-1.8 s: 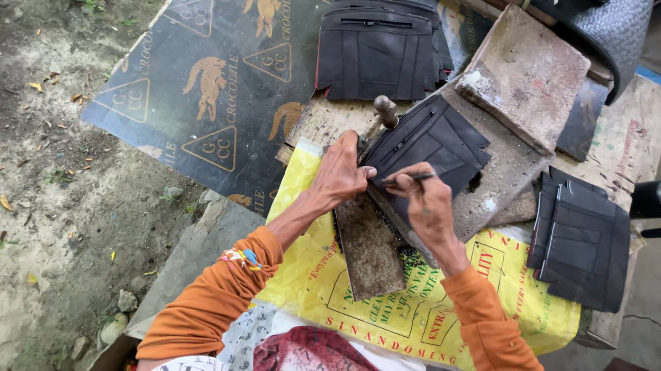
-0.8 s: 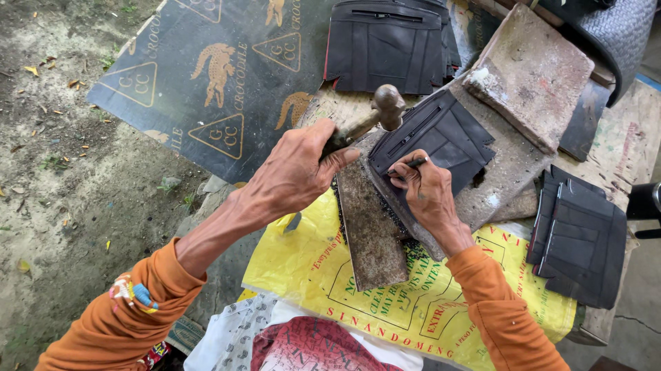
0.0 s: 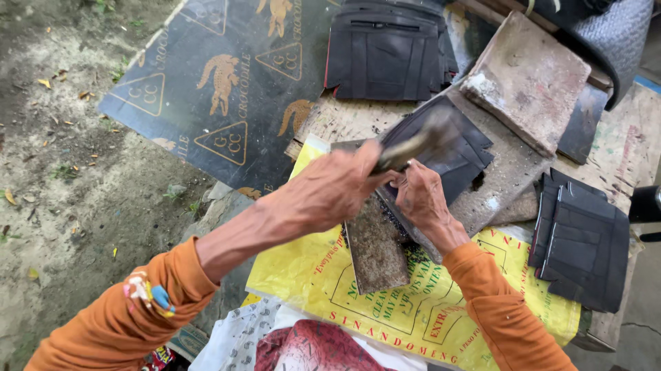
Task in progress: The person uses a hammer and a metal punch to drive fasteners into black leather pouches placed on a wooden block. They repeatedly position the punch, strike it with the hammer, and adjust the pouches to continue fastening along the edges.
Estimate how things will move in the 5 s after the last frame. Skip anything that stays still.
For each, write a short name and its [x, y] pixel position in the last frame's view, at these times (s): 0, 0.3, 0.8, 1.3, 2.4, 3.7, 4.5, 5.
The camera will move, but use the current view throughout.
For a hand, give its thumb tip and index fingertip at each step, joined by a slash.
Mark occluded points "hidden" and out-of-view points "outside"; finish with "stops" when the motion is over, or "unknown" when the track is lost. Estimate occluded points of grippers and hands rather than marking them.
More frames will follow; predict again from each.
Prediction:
ball-peen hammer with wooden handle: [393, 157] [358, 143] [368, 121] [368, 120] [373, 154] [376, 149] [392, 139] [367, 166]
thin metal punch: [404, 168] [416, 167] [411, 157] [405, 173] [394, 165] [403, 168] [400, 171] [413, 171]
black leather zip pouch: [439, 157] [439, 157] [423, 143] [424, 145] [431, 145] stops
left hand: [396, 171]/[376, 158] [357, 166]/[338, 160] [383, 158]/[357, 133] [381, 146]/[357, 128] [384, 166]/[356, 158] [375, 168]/[351, 159] [383, 160]/[364, 155] [357, 184]/[331, 178]
right hand: [395, 169]/[395, 170] [410, 159]/[410, 167] [413, 148]/[410, 154] [398, 169]/[397, 171] [389, 167]/[388, 167] [396, 167]/[395, 171] [392, 169]/[393, 174] [402, 169]/[403, 168]

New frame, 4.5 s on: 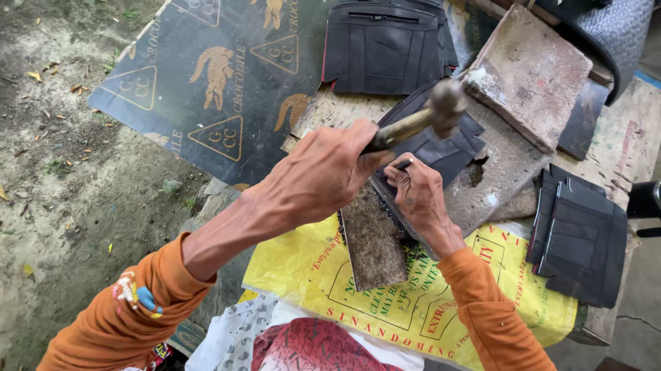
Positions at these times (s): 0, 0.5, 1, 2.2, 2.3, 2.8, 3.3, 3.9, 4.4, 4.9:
ball-peen hammer with wooden handle: [393, 134] [367, 162] [371, 146] [374, 149] [374, 149] [404, 162] [388, 162] [349, 115] [355, 108] [358, 104]
thin metal punch: [400, 167] [413, 167] [408, 165] [411, 174] [411, 174] [408, 176] [407, 173] [414, 163] [437, 171] [405, 168]
black leather zip pouch: [434, 146] [434, 146] [434, 146] [434, 146] [434, 146] [434, 146] [434, 146] [414, 135] [414, 130] [415, 124]
left hand: [383, 156]/[363, 150] [356, 180]/[330, 174] [364, 170]/[337, 160] [369, 170]/[340, 162] [369, 170]/[340, 162] [395, 178]/[372, 166] [388, 179]/[365, 168] [375, 147]/[344, 126] [380, 141]/[348, 124] [379, 136]/[350, 123]
right hand: [392, 165]/[393, 169] [402, 165]/[403, 164] [399, 166]/[399, 167] [403, 171]/[406, 177] [402, 171]/[405, 177] [400, 178]/[401, 176] [400, 174]/[404, 175] [415, 154]/[410, 159] [435, 162]/[428, 168] [397, 162]/[396, 166]

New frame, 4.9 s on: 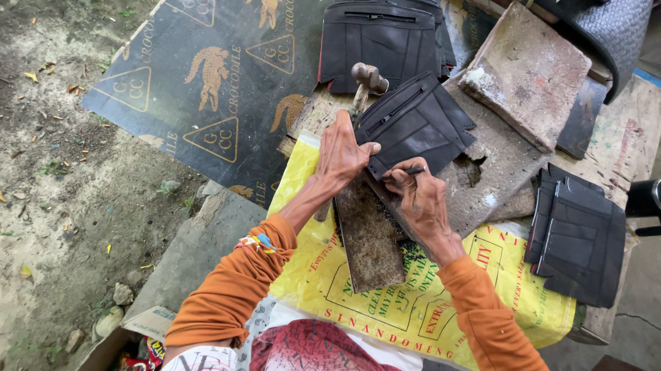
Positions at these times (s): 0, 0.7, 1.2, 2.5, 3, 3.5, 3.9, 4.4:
ball-peen hammer with wooden handle: [356, 110] [336, 133] [388, 146] [355, 171] [349, 165] [374, 149] [420, 131] [353, 169]
black leather zip pouch: [414, 132] [431, 145] stops
left hand: [377, 142]/[348, 129] [342, 150]/[315, 153] [391, 168]/[371, 161] [351, 185]/[331, 183] [349, 181]/[327, 177] [370, 171]/[350, 165] [410, 161]/[386, 153] [347, 184]/[325, 181]

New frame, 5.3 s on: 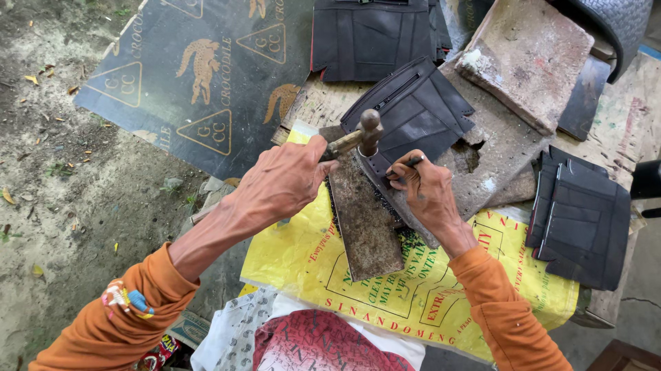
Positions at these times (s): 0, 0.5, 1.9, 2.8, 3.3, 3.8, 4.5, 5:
ball-peen hammer with wooden handle: [341, 146] [387, 154] [253, 151] stops
thin metal punch: [407, 166] [401, 167] [485, 122] [406, 175] [434, 174] [461, 172] [392, 144] [395, 145]
black leather zip pouch: [410, 117] [410, 117] [408, 125] [423, 153] [420, 159] [423, 162] [432, 159] [436, 158]
left hand: [336, 164]/[310, 160] [379, 163]/[358, 157] [346, 152]/[343, 129] [339, 151]/[351, 133] [337, 150]/[339, 131] [360, 133]/[361, 123] [366, 148]/[367, 133] [345, 127]/[338, 115]
right hand: [398, 163]/[398, 169] [392, 166]/[395, 173] [485, 121]/[479, 138] [388, 195]/[405, 169] [429, 173]/[430, 174] [454, 169]/[445, 173] [389, 141]/[388, 145] [390, 143]/[390, 148]

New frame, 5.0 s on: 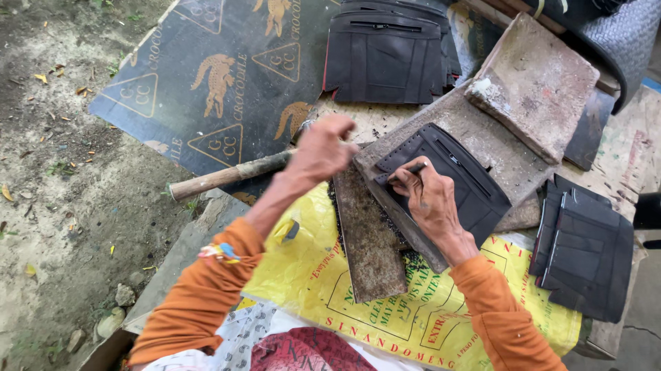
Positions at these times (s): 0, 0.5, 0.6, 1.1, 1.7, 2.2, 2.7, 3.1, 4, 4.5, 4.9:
ball-peen hammer with wooden handle: [258, 167] [269, 162] [272, 167] [339, 176] [393, 155] [353, 169] [367, 133] [366, 133] [297, 157] [375, 163] [373, 161]
thin metal punch: [407, 172] [404, 172] [405, 172] [404, 173] [398, 175] [408, 176] [430, 168] [402, 171] [400, 168] stops
left hand: [357, 151]/[350, 139] [293, 169]/[275, 156] [296, 167]/[277, 158] [350, 190]/[325, 184] [398, 170]/[379, 160] [357, 186]/[336, 182] [382, 169]/[362, 145] [380, 162]/[357, 142] [321, 171]/[292, 169] [384, 172]/[362, 161] [373, 179]/[351, 175]
right hand: [402, 171]/[401, 175] [396, 170]/[398, 171] [397, 169]/[398, 170] [395, 172]/[399, 172] [390, 177]/[395, 176] [402, 172]/[404, 175] [431, 159]/[423, 166] [396, 168]/[395, 172] [389, 167]/[388, 171] [385, 170]/[390, 169] [389, 172]/[391, 164]

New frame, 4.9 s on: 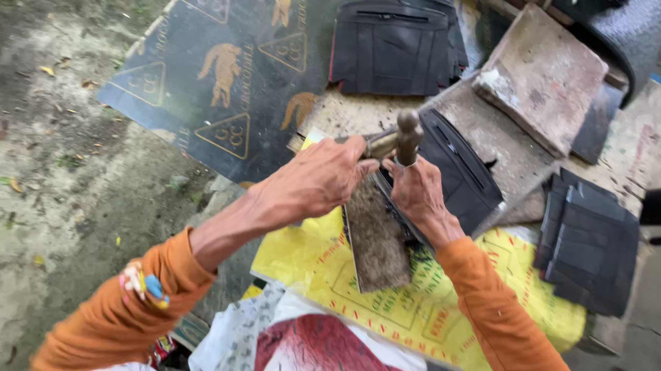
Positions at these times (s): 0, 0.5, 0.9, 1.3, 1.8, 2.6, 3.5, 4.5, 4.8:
ball-peen hammer with wooden handle: [374, 148] [355, 141] [397, 110] [374, 144] [362, 140] [365, 168] [360, 145] [374, 149] [383, 150]
thin metal punch: [397, 161] [404, 159] [398, 164] [404, 161] [406, 165] [428, 162] [413, 171] stops
left hand: [374, 166]/[352, 164] [356, 158]/[327, 156] [390, 140]/[378, 126] [374, 163]/[345, 159] [368, 156]/[339, 153] [358, 180]/[336, 175] [364, 161]/[335, 158] [374, 167]/[344, 161] [383, 170]/[357, 164]
right hand: [390, 163]/[392, 156] [392, 161]/[396, 165] [387, 162]/[392, 165] [397, 162]/[399, 164] [394, 166]/[397, 170] [425, 156]/[420, 163] [402, 170]/[404, 173] stops

